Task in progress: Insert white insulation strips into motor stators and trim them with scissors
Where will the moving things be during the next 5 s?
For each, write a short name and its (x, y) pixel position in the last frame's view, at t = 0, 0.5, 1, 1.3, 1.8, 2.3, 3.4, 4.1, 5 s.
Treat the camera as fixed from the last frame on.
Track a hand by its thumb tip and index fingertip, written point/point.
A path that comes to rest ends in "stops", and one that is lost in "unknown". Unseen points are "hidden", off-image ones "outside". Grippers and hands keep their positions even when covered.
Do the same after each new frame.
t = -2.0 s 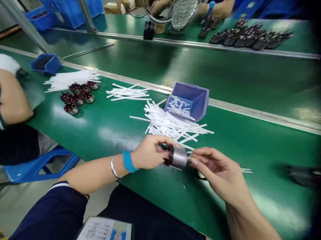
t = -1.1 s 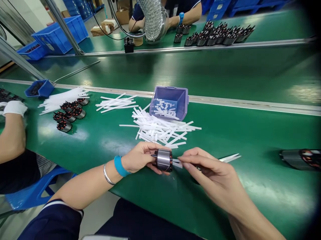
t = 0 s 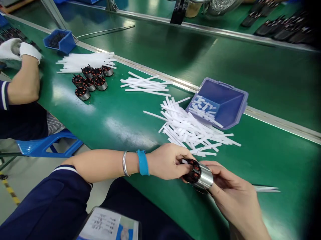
steel motor stator with copper windings: (199, 176) (198, 184) (187, 161) (188, 166) (199, 175) (197, 180) (192, 167) (203, 175) (199, 185)
white insulation strip: hidden hidden (204, 170) (205, 178) hidden hidden (206, 188) hidden hidden
long white insulation strip: hidden hidden (209, 154) (239, 189) (227, 189) hidden (221, 192) (218, 196) (211, 227)
white insulation strip: hidden hidden hidden hidden hidden hidden (233, 185) (217, 180) (206, 218)
left hand: (187, 172)/(199, 169) (185, 181)/(196, 178) (188, 165)/(200, 144) (188, 170)/(201, 162) (197, 175)/(206, 164) (188, 176)/(200, 173) (202, 179)/(196, 163) (193, 177)/(208, 167) (189, 178)/(194, 177)
right hand: (197, 173)/(200, 175) (207, 175)/(208, 177) (221, 161)/(214, 158) (228, 184)/(226, 186) (213, 175)/(217, 178) (205, 176)/(209, 188) (227, 183)/(230, 187) (203, 179)/(208, 173) (201, 179)/(207, 194)

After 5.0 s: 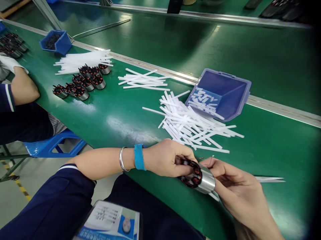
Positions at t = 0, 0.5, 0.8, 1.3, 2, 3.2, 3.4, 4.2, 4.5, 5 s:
steel motor stator with copper windings: (200, 178) (178, 201) (170, 183) (159, 125) (180, 150) (200, 173) (200, 175) (170, 138) (167, 135) (168, 134)
long white insulation strip: (205, 214) (202, 235) (196, 221) (191, 147) (211, 183) (221, 199) (223, 202) (197, 176) (199, 154) (197, 149)
white insulation strip: (207, 209) (198, 236) (198, 219) hidden hidden hidden hidden hidden hidden hidden
white insulation strip: hidden hidden hidden (202, 134) (223, 164) (222, 177) (225, 181) (210, 156) hidden hidden
left hand: (190, 171)/(194, 170) (175, 195)/(192, 201) (174, 186)/(216, 167) (181, 139)/(186, 118) (189, 156)/(208, 147) (187, 168)/(203, 167) (186, 170)/(201, 167) (193, 151)/(197, 142) (203, 149)/(194, 139) (191, 150)/(190, 137)
right hand: (201, 172)/(208, 186) (202, 150)/(201, 149) (185, 149)/(182, 151) (196, 131)/(199, 132) (215, 164)/(209, 159) (199, 171)/(210, 181) (200, 174)/(214, 184) (194, 142)/(188, 137) (193, 139)/(189, 135) (221, 142)/(216, 144)

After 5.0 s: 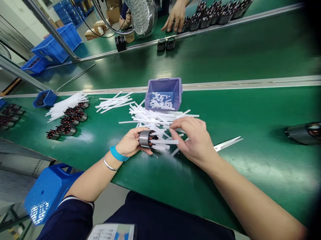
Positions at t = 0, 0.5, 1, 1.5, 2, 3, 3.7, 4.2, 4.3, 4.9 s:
steel motor stator with copper windings: (146, 139) (157, 143) (173, 151) (182, 153) (160, 146) (219, 121) stops
steel motor stator with copper windings: (81, 116) (81, 116) (81, 116) (81, 116) (81, 116) (79, 117) (145, 126) (164, 144) (165, 144) (168, 152)
long white insulation strip: (165, 142) (182, 149) (195, 149) (204, 155) (179, 132) (235, 106) stops
white insulation strip: (177, 131) (172, 140) (176, 147) (176, 150) (164, 145) hidden hidden hidden hidden hidden
white insulation strip: hidden hidden hidden hidden hidden hidden (164, 134) (177, 145) (176, 145) (166, 139)
left hand: (153, 144)/(153, 135) (149, 145)/(161, 136) (157, 150)/(165, 139) (156, 154)/(158, 149) (152, 147)/(160, 145) (84, 122)/(81, 117) (139, 122)/(147, 117) (157, 147)/(166, 134) (160, 147)/(167, 134) (161, 152)/(163, 148)
right hand: (171, 130)/(170, 133) (167, 143)/(168, 140) (166, 149)/(169, 144) (163, 154)/(171, 154) (171, 157)/(165, 137) unknown

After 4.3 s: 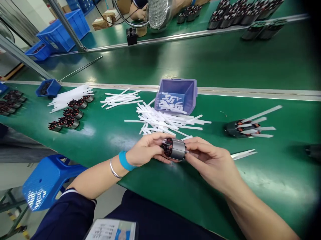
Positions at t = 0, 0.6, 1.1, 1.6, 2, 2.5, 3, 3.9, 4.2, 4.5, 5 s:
steel motor stator with copper windings: (175, 149) (176, 158) (155, 138) (161, 145) (173, 150) (173, 156) (173, 157) (158, 144) (164, 152) (174, 152) (173, 155)
white insulation strip: (188, 152) (178, 145) (169, 139) (173, 151) hidden hidden hidden (175, 153) (179, 164) hidden hidden
white insulation strip: hidden hidden (177, 142) (178, 148) (186, 150) hidden hidden (172, 147) hidden hidden hidden
white insulation strip: hidden hidden hidden hidden hidden hidden hidden (179, 143) (182, 151) (186, 152) hidden
left hand: (170, 152)/(177, 139) (169, 156)/(171, 153) (159, 144)/(157, 134) (166, 147)/(164, 140) (167, 154)/(175, 142) (166, 155)/(176, 148) (168, 159)/(170, 151) (162, 150)/(163, 131) (166, 155)/(171, 143) (168, 158)/(177, 144) (166, 154)/(169, 151)
right hand: (180, 152)/(181, 152) (177, 157)/(178, 158) (180, 147)/(178, 143) (183, 149)/(179, 146) (177, 151)/(179, 148) (172, 154)/(176, 153) (173, 156)/(180, 162) (179, 147)/(182, 149) (177, 152)/(175, 148) (177, 153)/(180, 149) (174, 154)/(173, 154)

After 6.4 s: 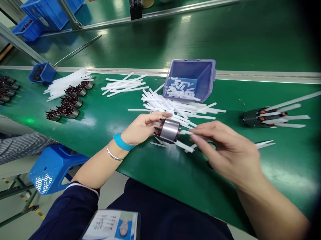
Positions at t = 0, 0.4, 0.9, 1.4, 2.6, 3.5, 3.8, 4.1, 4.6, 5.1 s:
steel motor stator with copper windings: (170, 131) (175, 139) (184, 143) (187, 149) (167, 132) (185, 143) (185, 147) (187, 149) (186, 152) (152, 112)
white insulation strip: (185, 147) (192, 154) hidden hidden hidden hidden hidden hidden hidden hidden
white insulation strip: (187, 133) (213, 141) (198, 145) hidden (185, 136) hidden hidden hidden hidden hidden
white insulation strip: hidden hidden hidden hidden (196, 134) (205, 154) (205, 155) (205, 150) (210, 154) hidden
left hand: (166, 133)/(171, 123) (177, 143)/(178, 132) (182, 144)/(180, 134) (181, 148)/(179, 143) (165, 139)/(175, 123) (184, 145)/(188, 134) (180, 144)/(180, 140) (179, 147)/(176, 144) (173, 148)/(175, 146) (156, 112)/(157, 110)
right hand: (190, 136)/(185, 136) (208, 141)/(209, 143) (186, 145)/(191, 142) (183, 147)/(185, 147) (200, 142)/(204, 143) (190, 145)/(194, 146) (186, 147)/(184, 142) (184, 145)/(185, 147) (187, 151)/(197, 156) (174, 138)/(172, 137)

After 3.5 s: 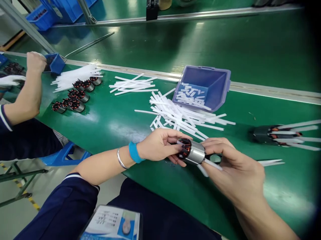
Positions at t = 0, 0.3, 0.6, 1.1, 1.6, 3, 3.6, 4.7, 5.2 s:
steel motor stator with copper windings: (193, 151) (193, 155) (194, 157) (193, 160) (163, 115) (181, 139) (189, 150) (187, 149) (261, 144)
white insulation strip: (213, 165) (213, 166) (214, 161) (220, 166) hidden hidden hidden hidden hidden
white insulation strip: hidden hidden hidden hidden hidden (203, 149) (210, 155) (210, 155) hidden
left hand: (192, 153)/(196, 142) (187, 151)/(188, 147) (187, 155)/(183, 151) (180, 154)/(182, 153) (168, 117)/(169, 114) (183, 138)/(190, 133) (185, 150)/(190, 143) (191, 152)/(187, 148) (186, 139)/(184, 124)
right hand: (197, 153)/(202, 155) (192, 155)/(192, 149) (191, 153)/(192, 155) (197, 160)/(204, 166) (181, 144)/(179, 143) (214, 155)/(214, 155) (193, 151)/(196, 149) (183, 163)/(193, 144) (248, 146)/(266, 150)

